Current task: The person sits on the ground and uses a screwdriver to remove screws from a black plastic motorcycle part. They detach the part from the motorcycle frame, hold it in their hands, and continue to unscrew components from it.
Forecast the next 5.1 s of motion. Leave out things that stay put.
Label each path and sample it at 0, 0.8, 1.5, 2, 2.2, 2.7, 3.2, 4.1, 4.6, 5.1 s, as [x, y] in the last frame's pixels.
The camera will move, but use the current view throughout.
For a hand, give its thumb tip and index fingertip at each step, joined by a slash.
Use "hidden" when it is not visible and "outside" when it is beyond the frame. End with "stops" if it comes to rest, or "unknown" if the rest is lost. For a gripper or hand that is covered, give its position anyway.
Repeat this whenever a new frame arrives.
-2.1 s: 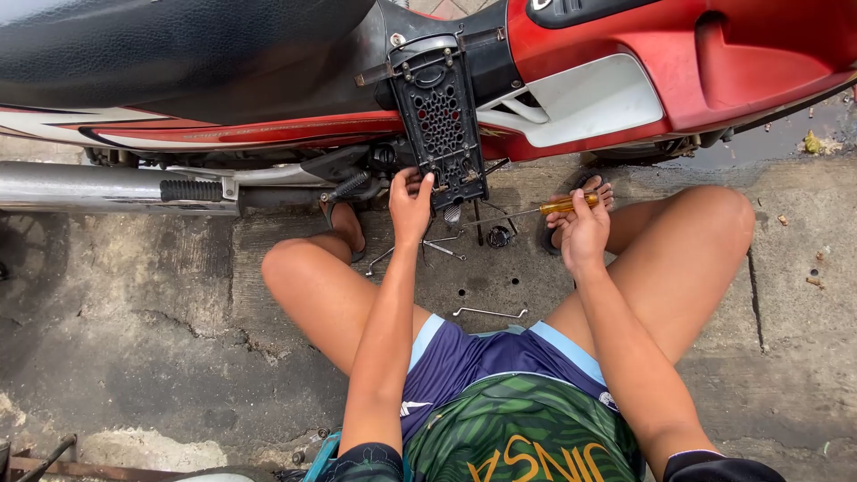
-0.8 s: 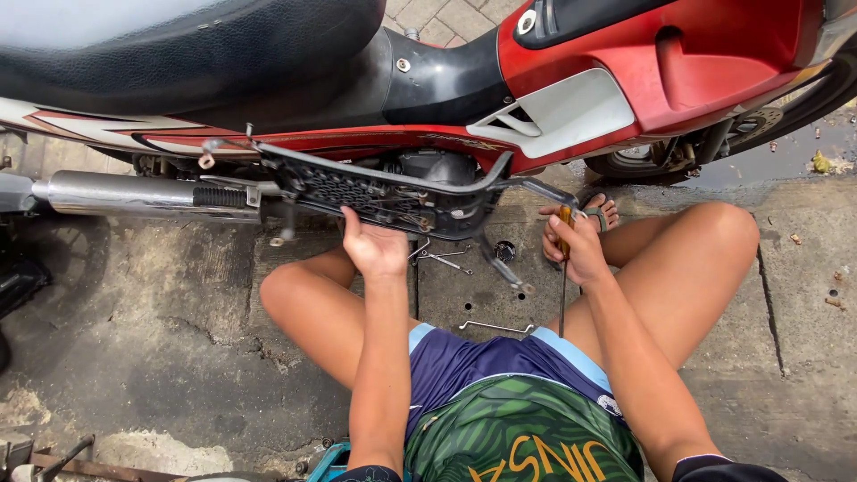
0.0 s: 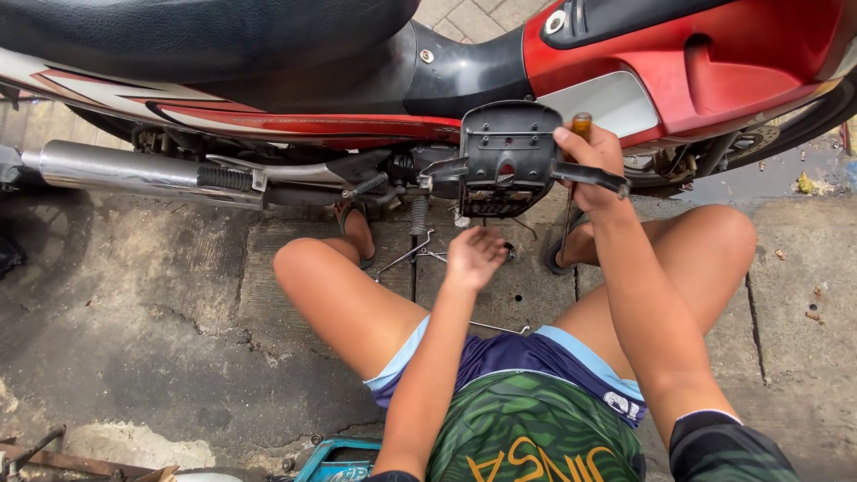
black plastic motorcycle rack with metal brackets: [506, 161] [465, 145] [462, 133] [468, 131] stops
screwdriver with amber handle: [576, 163] [522, 131] [520, 147] [532, 175] [544, 182] [528, 221] [449, 212] [436, 194] [440, 209] [435, 238]
left hand: [478, 227]/[486, 228] [444, 194]/[443, 183] [438, 172]/[436, 165] [444, 166]/[438, 165] [436, 179]/[426, 172] [512, 238]/[519, 235] [461, 207]/[466, 208] [448, 187]/[453, 192] [456, 199]/[455, 211] [459, 231]/[447, 240]
right hand: [556, 131]/[555, 135] [493, 89]/[503, 106] [496, 112]/[497, 111] [511, 147]/[510, 139] [534, 158]/[526, 158] [566, 182]/[537, 187] [566, 197]/[560, 204] [496, 269]/[506, 254] [516, 270]/[519, 277] [502, 267]/[496, 264]

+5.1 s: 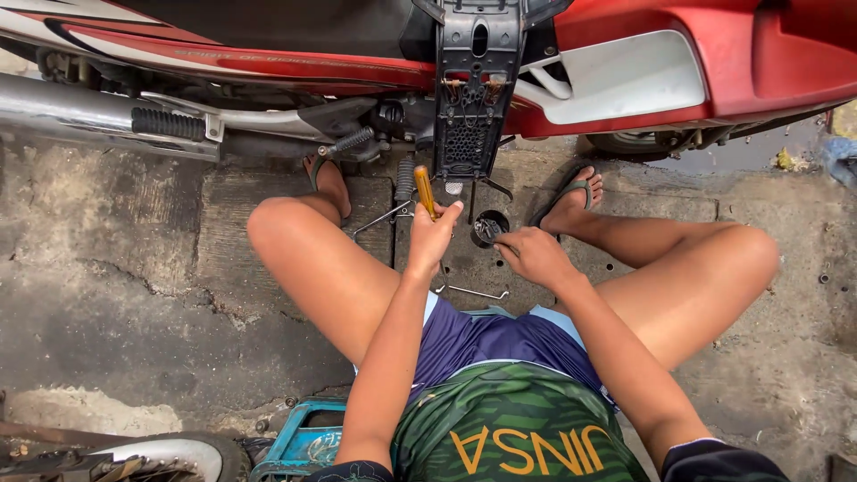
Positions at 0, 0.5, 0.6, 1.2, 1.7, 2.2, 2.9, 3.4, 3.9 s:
screwdriver with amber handle: [430, 210] [441, 213] [437, 211] [433, 204] [434, 204] [438, 206] [445, 212] [452, 215] [459, 217]
small round black cup of screws: [490, 228] [474, 202] [469, 197] [464, 194] [462, 192] [469, 193] [480, 199] [482, 202] [486, 211]
left hand: [457, 204]/[442, 212] [461, 198]/[452, 210] [453, 194]/[447, 207] [443, 194]/[443, 195] [443, 192]/[445, 196] [453, 193]/[452, 202] [462, 195]/[459, 207] [469, 200]/[464, 212] [482, 206]/[471, 218]
right hand: [500, 245]/[493, 240] [492, 230]/[486, 223] [501, 228]/[491, 222] [517, 221]/[508, 218] [515, 221]/[508, 218] [483, 221]/[483, 212] [465, 218]/[472, 206] [501, 208]/[491, 208] [494, 202]/[496, 211]

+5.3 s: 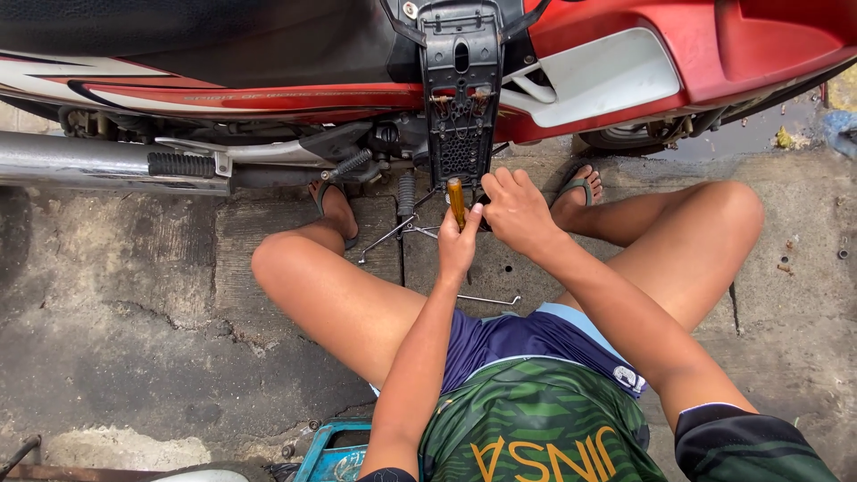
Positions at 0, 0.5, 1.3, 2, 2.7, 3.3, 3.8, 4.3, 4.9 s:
screwdriver with amber handle: [459, 221] [463, 230] [464, 220] [469, 223] [478, 228] [476, 224] [462, 221] [462, 217] [475, 220]
small round black cup of screws: [485, 214] [488, 223] [498, 216] [499, 218] [505, 225] [507, 221] [493, 219] [494, 215] [501, 222]
left hand: [478, 204]/[471, 222] [482, 216]/[474, 231] [485, 205]/[477, 223] [489, 209]/[479, 228] [498, 216]/[487, 232] [495, 214]/[489, 225] [480, 213]/[476, 222] [480, 207]/[475, 220] [491, 224]/[481, 228]
right hand: [482, 201]/[501, 215] [483, 214]/[503, 226] [597, 200]/[578, 199] [501, 204]/[518, 219] [510, 225]/[522, 227] [582, 220]/[571, 211] [629, 208]/[623, 199] [607, 203]/[601, 203] [537, 236]/[540, 233]

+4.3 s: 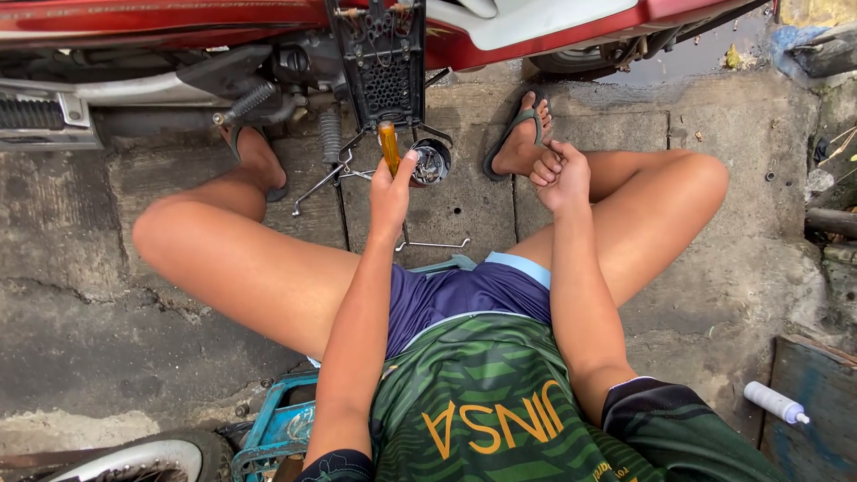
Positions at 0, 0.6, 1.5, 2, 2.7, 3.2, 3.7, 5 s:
screwdriver with amber handle: [392, 166] [409, 167] [424, 195] [419, 186] [419, 169] [419, 182] [393, 164] [431, 185]
small round black cup of screws: [428, 162] [442, 171] [447, 213] [444, 201] [441, 190] [450, 197] [455, 175] hidden
left hand: [412, 154]/[408, 169] [427, 172]/[417, 177] [436, 197]/[429, 199] [436, 187]/[429, 193] [434, 179]/[421, 177] [439, 187]/[421, 188] [408, 157]/[403, 175] [455, 174]/[456, 170]
right hand: [554, 141]/[547, 141] [483, 176]/[487, 173] [488, 133]/[508, 134] [483, 104]/[501, 118] [458, 158]/[464, 166] [456, 189]/[471, 202] [462, 170]/[469, 185] [480, 160]/[457, 156]

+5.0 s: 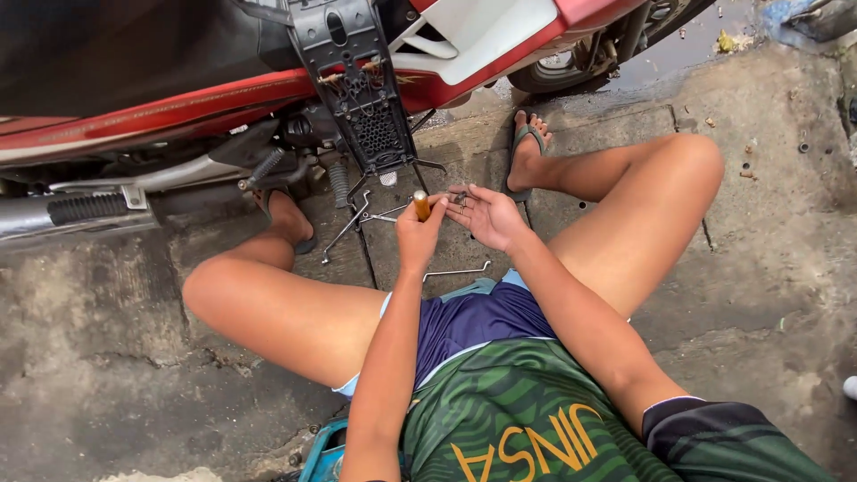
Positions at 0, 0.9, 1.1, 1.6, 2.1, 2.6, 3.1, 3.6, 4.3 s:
screwdriver with amber handle: [423, 216] [415, 214] [409, 211] [405, 210] stops
small metal screws: [459, 198] [434, 202] [430, 198] [433, 203] [424, 204] [421, 209] [424, 202] [427, 203] [420, 207]
left hand: [443, 202]/[444, 199] [434, 202]/[432, 199] [428, 200]/[426, 195] [428, 202]/[423, 197] [422, 203]/[415, 196] stops
right hand: [469, 187]/[449, 187] [450, 210]/[432, 195] [448, 206]/[435, 193] [453, 186]/[453, 187] [448, 186]/[439, 191] [440, 198]/[438, 190] [433, 202]/[426, 195] [431, 200]/[427, 192] [426, 208]/[424, 206]

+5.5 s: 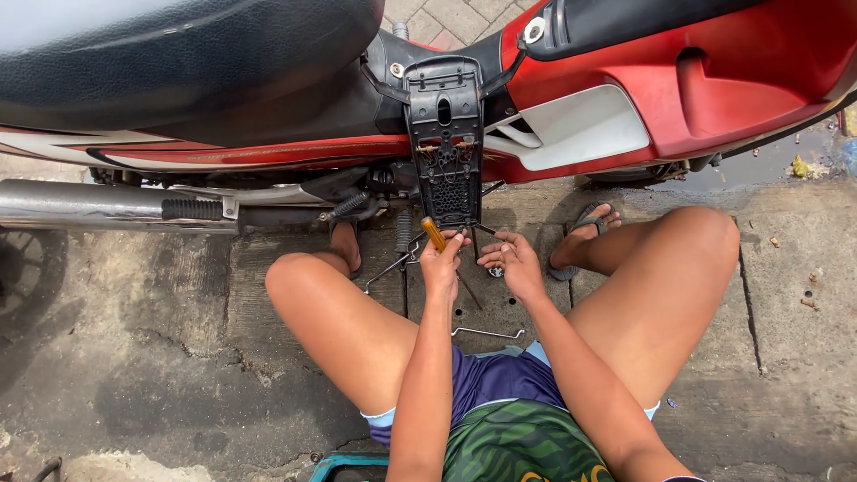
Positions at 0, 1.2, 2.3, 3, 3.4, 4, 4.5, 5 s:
screwdriver with amber handle: [441, 248] [464, 254] [471, 264] [464, 256] [470, 260] [600, 190] [520, 295] [528, 298]
small metal screws: [466, 240] [489, 248] [489, 258] [484, 250] [486, 256] [490, 264] [482, 266] [485, 272]
left hand: [462, 237]/[455, 231] [485, 251]/[480, 243] [492, 263]/[488, 258] [486, 253]/[480, 249] [489, 259]/[486, 257] [490, 265]/[488, 261] [483, 269]/[479, 261] [488, 276]/[483, 265]
right hand: [506, 247]/[498, 235] [497, 246]/[494, 241] [496, 253]/[492, 247] [490, 250]/[493, 236] [466, 245]/[476, 237] [629, 167]/[614, 163] [483, 256]/[490, 261] [491, 272]/[494, 262]

